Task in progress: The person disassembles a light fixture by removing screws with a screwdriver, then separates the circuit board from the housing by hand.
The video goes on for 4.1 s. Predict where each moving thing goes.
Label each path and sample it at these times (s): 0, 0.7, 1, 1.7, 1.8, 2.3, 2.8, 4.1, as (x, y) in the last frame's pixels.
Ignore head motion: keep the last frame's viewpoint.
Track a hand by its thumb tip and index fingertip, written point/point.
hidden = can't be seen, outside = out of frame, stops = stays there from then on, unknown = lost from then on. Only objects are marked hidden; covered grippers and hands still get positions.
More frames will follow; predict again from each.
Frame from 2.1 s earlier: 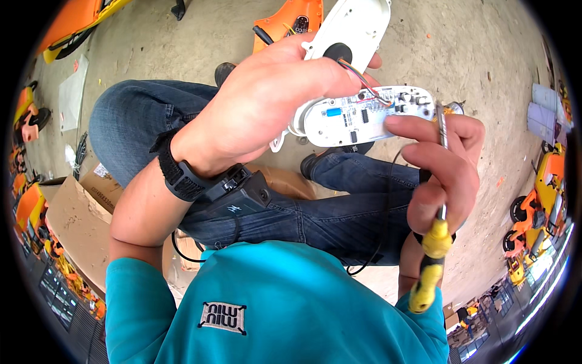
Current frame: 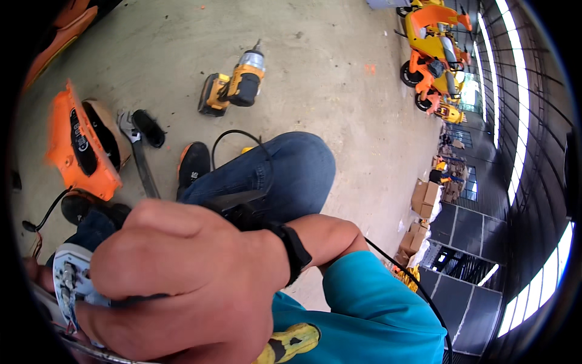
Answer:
white plastic lamp housing: hidden (38, 226) (39, 227) (37, 226) (36, 227) (38, 233) (44, 234) (49, 235)
oval circuit board with chrome reflector: (73, 282) (85, 268) (84, 267) (90, 258) (88, 258) (84, 262) stops
yellow and black screwdriver: (273, 348) (198, 355) (199, 350) (208, 344) (207, 343) (211, 352) (208, 343) (205, 344)
right hand: (149, 359)/(151, 355) (151, 336)/(142, 285) (148, 322)/(143, 281) (147, 305)/(141, 277) (145, 300)/(138, 274) (146, 301)/(139, 275) (138, 291)/(137, 268) (144, 305)/(137, 282)

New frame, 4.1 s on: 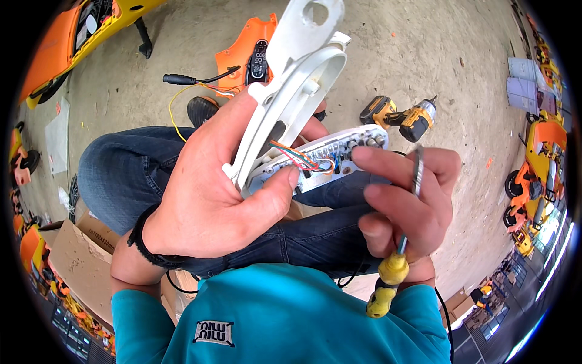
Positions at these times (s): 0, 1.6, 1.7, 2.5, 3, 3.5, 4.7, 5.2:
white plastic lamp housing: (286, 109) (271, 103) (264, 100) (285, 76) (292, 67) (290, 64) (243, 53) (281, 65)
oval circuit board with chrome reflector: (322, 159) (313, 172) (309, 170) (332, 156) (332, 155) (328, 155) (307, 183) (331, 186)
yellow and black screwdriver: (396, 263) (407, 246) (419, 225) (456, 179) (461, 179) (460, 184) (439, 264) (441, 267)
left hand: (298, 173)/(310, 107) (306, 152)/(313, 93) (294, 157)/(306, 98) (284, 168)/(296, 83) (301, 224)/(299, 61) (297, 221)/(300, 65) (273, 269)/(254, 86) (255, 304)/(320, 94)
right hand: (346, 219)/(372, 199) (382, 181)/(407, 139) (386, 156)/(400, 125) (408, 136)/(409, 116) (414, 136)/(412, 119) (410, 142)/(410, 120) (388, 204)/(412, 219) (399, 196)/(428, 200)

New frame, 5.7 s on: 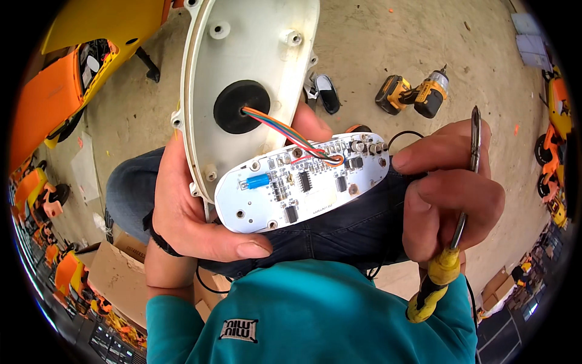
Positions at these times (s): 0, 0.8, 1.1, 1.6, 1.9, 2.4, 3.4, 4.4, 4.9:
white plastic lamp housing: (247, 80) (243, 75) (252, 76) (268, 77) (268, 73) (332, 169) (280, 68) (275, 67) (259, 61)
oval circuit board with chrome reflector: (303, 181) (305, 179) (304, 179) (306, 176) (309, 172) (477, 208) (367, 90) (341, 105) (327, 114)
yellow and black screwdriver: (447, 261) (455, 269) (442, 269) (437, 260) (429, 239) (507, 206) (478, 149) (469, 152) (452, 150)
left hand: (275, 277)/(277, 87) (262, 266)/(269, 90) (270, 265)/(267, 93) (272, 248)/(271, 97) (282, 254)/(286, 74) (328, 313)/(353, 89) (307, 147)/(301, 65) (304, 135)/(291, 61) (292, 140)/(298, 54)
right hand: (404, 178)/(424, 178) (392, 205)/(422, 223) (393, 202)/(413, 206) (386, 200)/(416, 192) (350, 204)/(385, 159) (419, 158)/(421, 116) (427, 116)/(400, 128) (401, 123)/(375, 140) (378, 130)/(350, 151)

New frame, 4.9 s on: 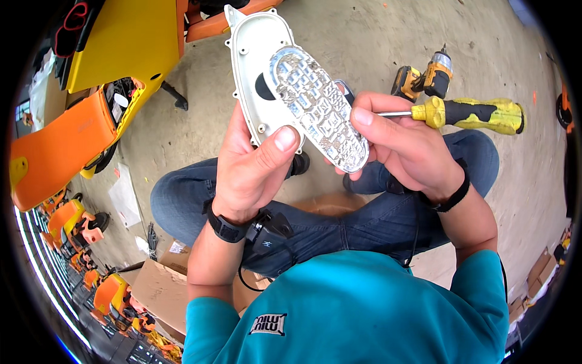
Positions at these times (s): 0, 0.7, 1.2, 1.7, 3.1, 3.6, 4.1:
white plastic lamp housing: (259, 80) (263, 71) (105, 81) (105, 269) (225, 57) (159, 74) (216, 60)
oval circuit board with chrome reflector: (319, 108) (306, 124) (209, 219) hidden (285, 113) (233, 164) (275, 118)
yellow and black screwdriver: (435, 113) (438, 128) (449, 120) (449, 112) (450, 145) stops
left hand: (290, 130)/(291, 68) (277, 140)/(298, 74) (126, 218)/(165, 91) (93, 288)/(52, 200) (254, 140)/(265, 56) (198, 170)/(235, 67) (243, 145)/(254, 61)
right hand: (362, 111)/(347, 135) (355, 132)/(345, 145) (376, 95)/(353, 122) (375, 81)/(350, 105) (381, 106)/(370, 118) (377, 105)/(369, 117) (376, 106)/(368, 118)

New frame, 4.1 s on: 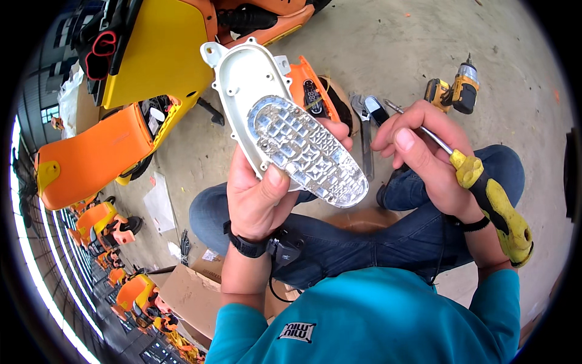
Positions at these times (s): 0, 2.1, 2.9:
left hand: (280, 179)/(287, 93) (281, 171)/(294, 92) (280, 166)/(292, 92)

